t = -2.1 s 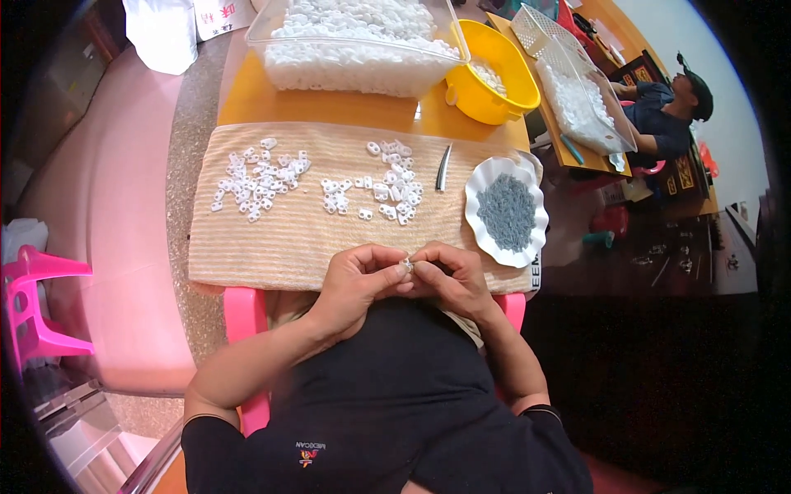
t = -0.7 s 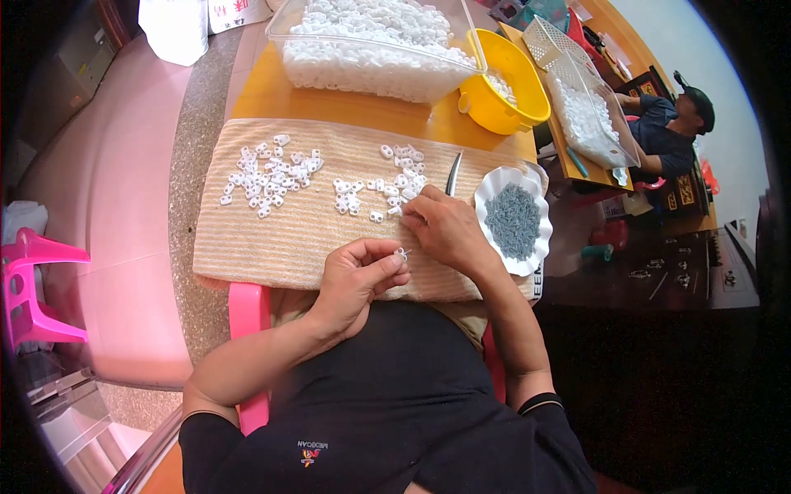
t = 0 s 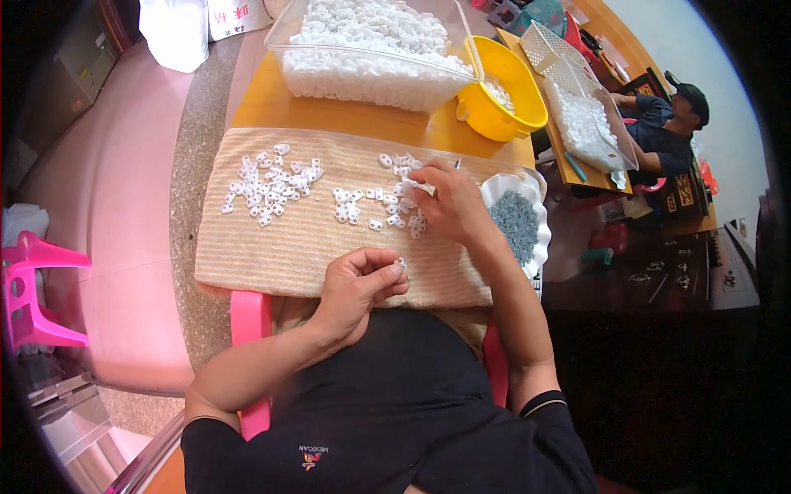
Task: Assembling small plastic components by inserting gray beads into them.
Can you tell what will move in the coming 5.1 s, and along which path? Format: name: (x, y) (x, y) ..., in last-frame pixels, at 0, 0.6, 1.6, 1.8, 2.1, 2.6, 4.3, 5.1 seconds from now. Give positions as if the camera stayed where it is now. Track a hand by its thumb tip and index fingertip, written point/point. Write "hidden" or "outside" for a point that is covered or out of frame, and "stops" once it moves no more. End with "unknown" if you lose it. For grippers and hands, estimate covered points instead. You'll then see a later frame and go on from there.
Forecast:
white two-hole plastic cover: hidden hidden (433, 229) (430, 239) (422, 244) hidden hidden hidden
right hand: (419, 189)/(418, 180) (429, 182)/(429, 177) (444, 231)/(436, 225) (440, 241)/(433, 235) (432, 252)/(429, 241) (432, 260)/(422, 240) (439, 256)/(427, 244) (440, 261)/(428, 240)

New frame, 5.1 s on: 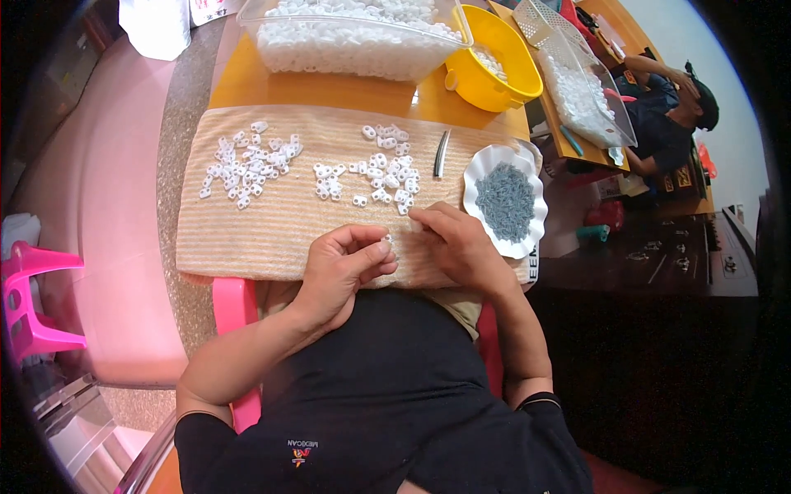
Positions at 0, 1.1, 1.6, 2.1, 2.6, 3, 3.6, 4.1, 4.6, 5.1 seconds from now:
white plastic housing base: (387, 240) (393, 244) (392, 244) (396, 244) (396, 246) (396, 249) (397, 253) (398, 254) (433, 218) hidden
white two-hole plastic cover: hidden (407, 239) (403, 242) (404, 243) (403, 245) (403, 247) (403, 252) (403, 255) (436, 216) hidden
left hand: (383, 245)/(384, 235) (387, 247)/(389, 239) (389, 247)/(391, 238) (390, 248)/(392, 239) (390, 248)/(393, 242) (389, 249)/(392, 243) (392, 251)/(388, 250) stops
right hand: (430, 238)/(416, 216) (413, 250)/(401, 227) (409, 253)/(397, 233) (411, 253)/(398, 233) (411, 256)/(397, 235) (411, 257)/(395, 234) (407, 263)/(392, 242) (402, 265)/(389, 245) (432, 222)/(431, 216) (522, 88)/(523, 80)

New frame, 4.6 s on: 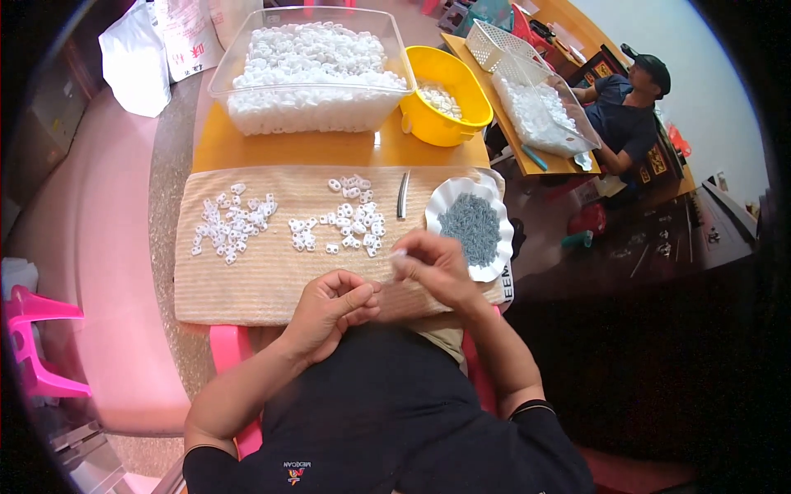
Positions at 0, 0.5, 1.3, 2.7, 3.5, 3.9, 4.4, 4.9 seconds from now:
white two-hole plastic cover: hidden hidden hidden (365, 271) (363, 282) (363, 280) (388, 264) (388, 264)
white plastic housing base: hidden hidden hidden hidden hidden hidden (378, 240) (360, 274)
left hand: (367, 287)/(365, 289) (366, 290)/(364, 290) (367, 290)/(368, 290) (358, 282)/(361, 274) (355, 282)/(356, 276) (355, 283)/(358, 271) (356, 279)/(347, 252) (359, 278)/(361, 267)
right hand: (397, 260)/(396, 255) (470, 120)/(470, 112) (385, 241)/(383, 232) (373, 264)/(370, 259) (382, 248)/(381, 242) (385, 235)/(381, 227) (385, 246)/(381, 238) (373, 281)/(366, 272)

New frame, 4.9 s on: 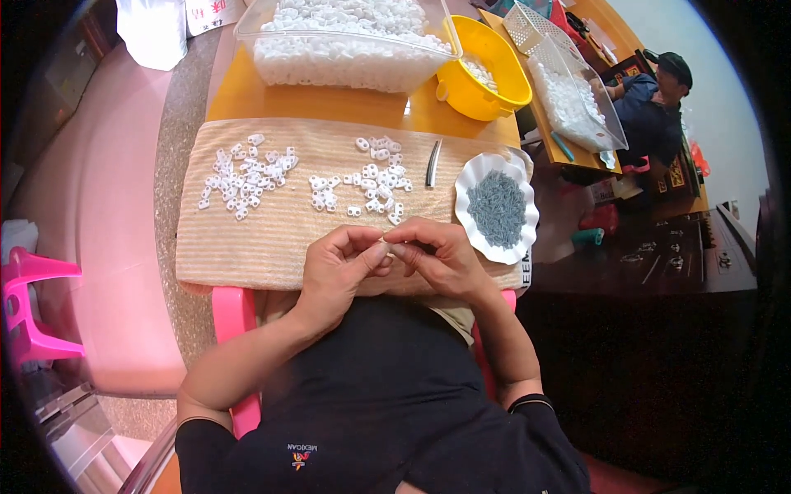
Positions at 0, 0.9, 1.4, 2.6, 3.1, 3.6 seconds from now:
white plastic housing base: (383, 241) (386, 255) (393, 261) (393, 266) (394, 260) (394, 259)
small gray bead: hidden hidden hidden hidden (415, 251) (399, 260)
left hand: (382, 246)/(384, 234) (384, 260)/(387, 247) (389, 268)/(392, 252) (390, 271)/(390, 257) (389, 264)/(391, 254) (388, 263)/(392, 253)
right hand: (397, 250)/(389, 239) (398, 256)/(391, 248) (482, 216)/(485, 206) (489, 210)/(493, 204) (425, 249)/(421, 247) (408, 258)/(402, 257)

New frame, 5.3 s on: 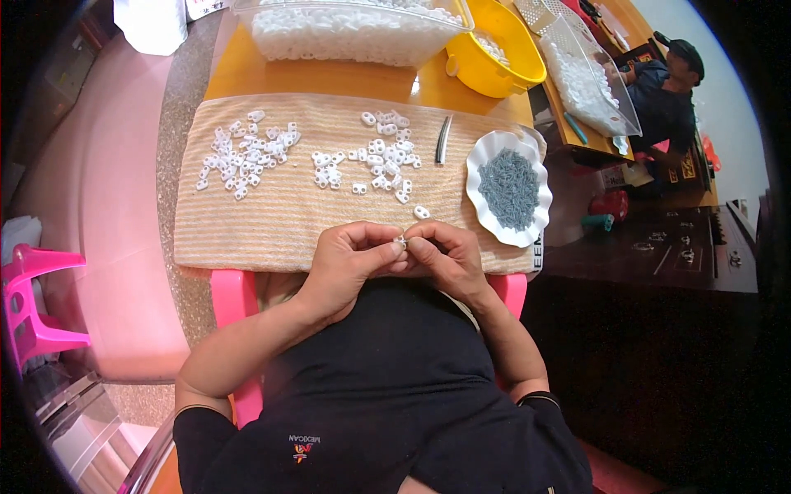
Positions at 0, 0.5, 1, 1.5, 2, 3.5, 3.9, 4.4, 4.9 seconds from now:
right hand: (413, 242)/(405, 245) (414, 241)/(405, 245) (411, 239)/(404, 245) (415, 244)/(406, 234) (415, 244)/(406, 241) (438, 223)/(429, 208) (434, 223)/(424, 211) (431, 231)/(429, 210) (425, 237)/(419, 216)

